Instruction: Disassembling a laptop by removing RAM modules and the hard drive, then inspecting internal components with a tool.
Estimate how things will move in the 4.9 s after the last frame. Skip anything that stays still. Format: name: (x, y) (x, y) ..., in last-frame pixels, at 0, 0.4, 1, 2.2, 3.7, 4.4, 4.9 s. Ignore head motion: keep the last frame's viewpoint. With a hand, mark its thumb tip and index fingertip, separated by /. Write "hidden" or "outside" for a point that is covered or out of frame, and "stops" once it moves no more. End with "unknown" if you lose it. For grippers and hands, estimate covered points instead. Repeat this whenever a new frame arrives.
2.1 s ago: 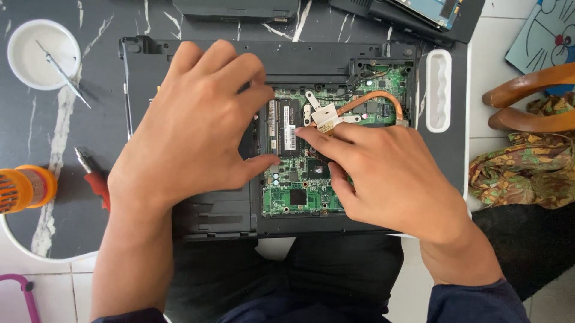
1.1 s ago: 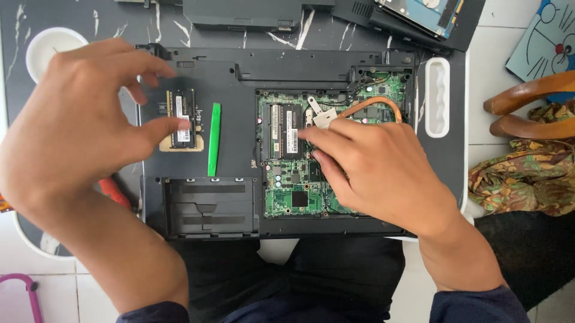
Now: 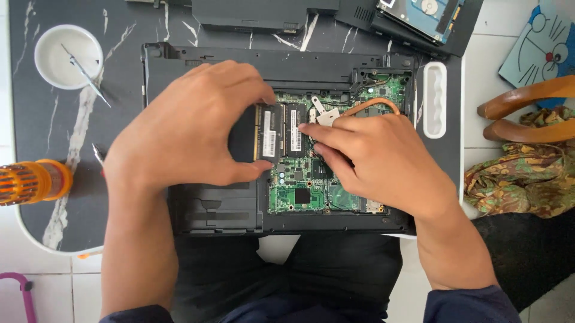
black RAM module with white label: (268, 134) (270, 131) (270, 131) (253, 130) (285, 133) stops
left hand: (257, 163)/(268, 103) (261, 157)/(270, 101) (265, 157)/(268, 103) (244, 162)/(246, 103) (255, 167)/(255, 99) (267, 163)/(275, 104) (270, 157)/(273, 107)
right hand: (327, 146)/(307, 128) (326, 143)/(308, 132) (327, 137)/(309, 130) (370, 115)/(358, 110) (298, 164)/(292, 128) (304, 163)/(292, 128) (299, 167)/(288, 129)

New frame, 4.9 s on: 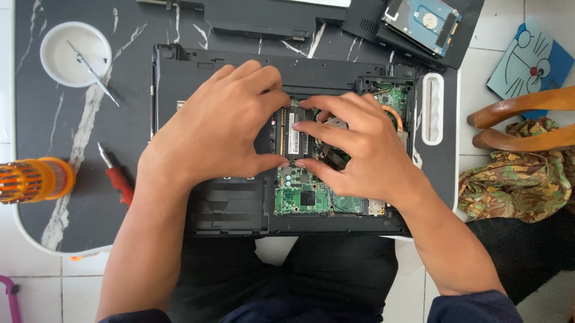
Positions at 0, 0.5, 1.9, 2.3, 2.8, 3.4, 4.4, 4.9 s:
left hand: (276, 159)/(282, 109) (280, 159)/(276, 114) (278, 160)/(275, 112) (278, 161)/(280, 109) (280, 163)/(283, 108) (283, 162)/(297, 106) (282, 161)/(293, 111) (273, 165)/(290, 110)
right hand: (305, 168)/(296, 131) (300, 167)/(300, 131) (305, 161)/(305, 133) (308, 162)/(305, 133) (315, 157)/(309, 130) (365, 103)/(359, 93) (316, 149)/(302, 141) (316, 144)/(302, 143)

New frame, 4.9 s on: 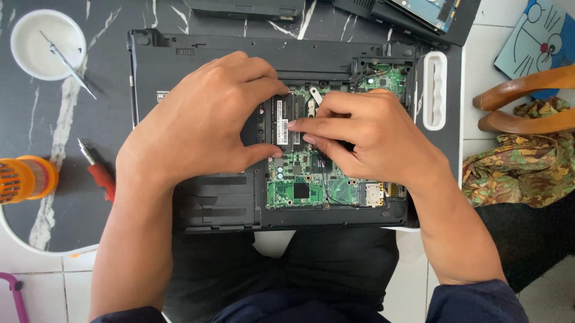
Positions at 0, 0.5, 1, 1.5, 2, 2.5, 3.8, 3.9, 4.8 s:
left hand: (266, 155)/(282, 95) (270, 154)/(282, 99) (269, 153)/(280, 101) (271, 146)/(278, 99) (270, 144)/(277, 104) (268, 143)/(276, 109) (271, 146)/(273, 111) stops
right hand: (311, 132)/(296, 131) (311, 133)/(296, 133) (308, 138)/(298, 137) (299, 145)/(300, 137) stops

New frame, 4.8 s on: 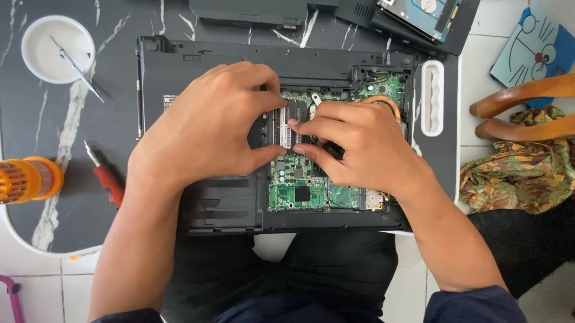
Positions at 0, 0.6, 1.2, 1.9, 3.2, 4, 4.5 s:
2.5-inch hard drive: (419, 14) (419, 14) (419, 14) (409, 5) outside (356, 50) (372, 33)
green plastic pry tool: hidden hidden hidden (216, 130) (160, 80) (164, 92) (164, 92)
left hand: (273, 150)/(278, 112) (282, 157)/(282, 100) (285, 152)/(286, 101) (221, 104)/(210, 76) (183, 78)/(172, 59) (318, 92)/(327, 21) (340, 58)/(332, 65)
right hand: (300, 146)/(297, 130) (302, 139)/(296, 112) (309, 136)/(300, 126) (404, 40)/outside (416, 13)/outside (363, 95)/(392, 0) (390, 43)/(385, 44)

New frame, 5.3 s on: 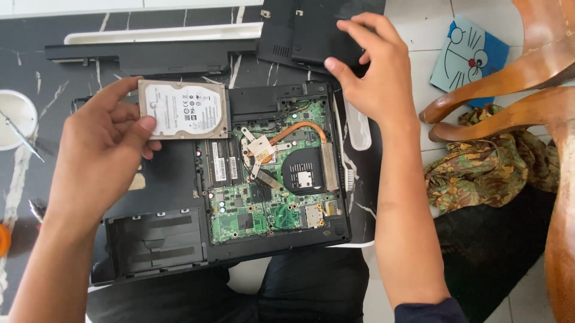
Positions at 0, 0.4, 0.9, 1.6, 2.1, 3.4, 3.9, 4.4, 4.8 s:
2.5-inch hard drive: (183, 109) (187, 115) (188, 118) (184, 122) (198, 120) (169, 123) (169, 129) (159, 127) (159, 127)
small black plastic cover panel: (329, 36) (330, 38) (328, 39) (297, 69) (317, 64) (319, 50) (315, 48) (306, 55) (306, 55)
left hand: (146, 125)/(139, 83) (152, 136)/(148, 91) (185, 155)/(154, 101) (226, 150)/(199, 82) (233, 154)/(222, 79) (176, 143)/(148, 99) (179, 147)/(147, 105) (185, 157)/(162, 125) (181, 158)/(160, 126)
right hand: (333, 64)/(336, 26) (327, 78)/(342, 16) (330, 77)/(343, 14) (317, 102)/(330, 15) (351, 52)/(350, 23) (337, 68)/(334, 30) (343, 76)/(332, 23) (310, 74)/(310, 42) (283, 207)/(263, 181)

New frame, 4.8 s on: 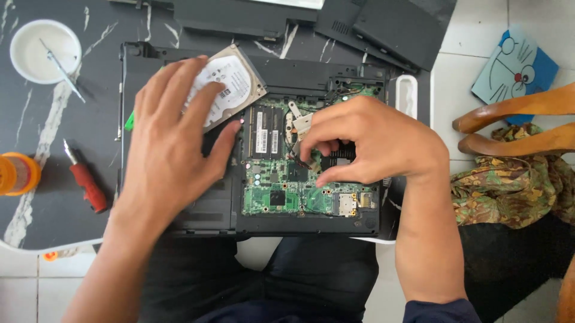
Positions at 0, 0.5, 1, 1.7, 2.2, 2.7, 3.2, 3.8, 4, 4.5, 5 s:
2.5-inch hard drive: (220, 87) (220, 87) (220, 87) (212, 97) (194, 104) stops
left hand: (233, 122)/(220, 84) (261, 162)/(251, 114) (260, 156)/(256, 93) (223, 129)/(196, 81) (227, 161)/(213, 154) (244, 194)/(237, 176) (273, 228)/(261, 212) (266, 162)/(265, 137) (266, 162)/(265, 137) (284, 198)/(312, 172) (301, 206)/(306, 196)
right hand: (325, 190)/(312, 160) (320, 145)/(313, 138) (289, 151)/(272, 111) (281, 158)/(272, 103) (315, 111)/(306, 88) (355, 104)/(351, 91) (338, 118)/(332, 101) (330, 134)/(328, 125) (329, 184)/(315, 161) (331, 166)/(314, 149) (330, 158)/(321, 140)

